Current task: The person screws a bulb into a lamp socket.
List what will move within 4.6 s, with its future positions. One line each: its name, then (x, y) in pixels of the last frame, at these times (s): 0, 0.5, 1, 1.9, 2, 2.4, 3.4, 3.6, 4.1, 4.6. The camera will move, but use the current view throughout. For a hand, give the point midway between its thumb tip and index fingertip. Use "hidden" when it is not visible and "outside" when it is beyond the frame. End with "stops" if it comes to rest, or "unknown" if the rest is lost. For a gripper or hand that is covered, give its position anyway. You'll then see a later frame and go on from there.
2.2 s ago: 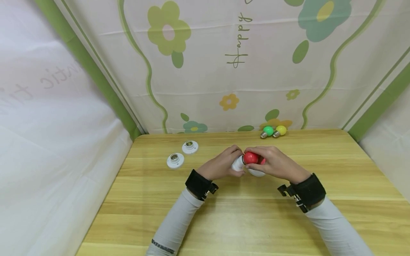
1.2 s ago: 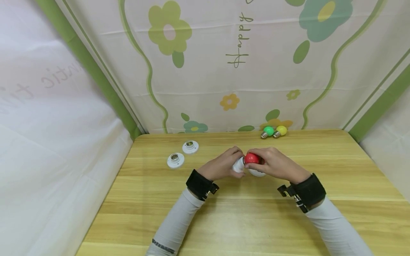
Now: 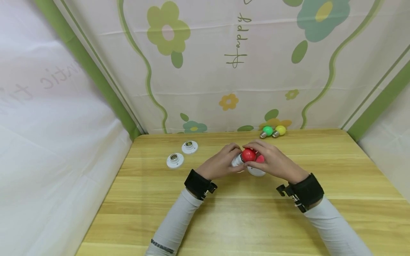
red light bulb: (249, 155) (247, 154) (244, 155) (241, 154) (241, 154) (239, 155) (238, 160) stops

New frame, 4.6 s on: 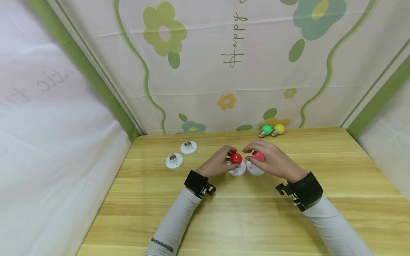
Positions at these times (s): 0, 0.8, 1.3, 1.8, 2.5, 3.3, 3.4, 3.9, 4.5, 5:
left hand: (239, 160) (231, 153) (220, 146) (210, 142) (202, 142) (197, 142) (196, 141) (194, 143) (193, 145) (193, 146)
right hand: (247, 158) (247, 158) (252, 149) (258, 143) (264, 140) (269, 134) (269, 134) (268, 131) stops

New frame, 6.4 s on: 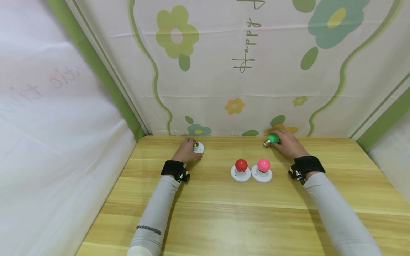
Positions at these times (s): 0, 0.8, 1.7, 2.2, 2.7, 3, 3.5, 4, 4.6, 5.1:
green light bulb: (272, 139) (271, 140) (267, 141) (265, 142) (262, 142) (261, 142) (256, 144) (251, 145) (250, 147) (245, 151)
white lamp socket: (198, 148) (202, 147) (208, 148) (211, 149) (212, 149) (213, 150) (216, 150) (220, 151) (224, 154) (226, 157)
left hand: (199, 148) (203, 148) (210, 149) (215, 150) (217, 150) (219, 151) (221, 151) (225, 153) (228, 156) (231, 159)
right hand: (273, 139) (272, 141) (266, 141) (264, 142) (261, 143) (259, 144) (254, 146) (250, 146) (249, 149) (245, 154)

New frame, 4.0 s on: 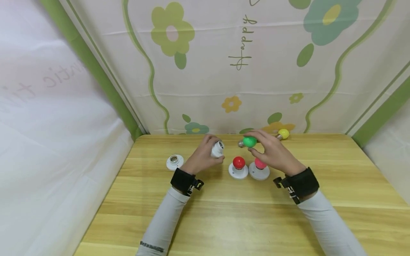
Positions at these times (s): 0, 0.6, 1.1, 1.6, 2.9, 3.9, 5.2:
green light bulb: (249, 142) (247, 144) (243, 148) (239, 151) (239, 153) stops
white lamp socket: (218, 149) (221, 152) (223, 155) (225, 156) (226, 158) stops
left hand: (223, 151) (226, 154) (229, 157) (231, 159) (232, 162) stops
right hand: (247, 144) (246, 146) (242, 151) (239, 154) stops

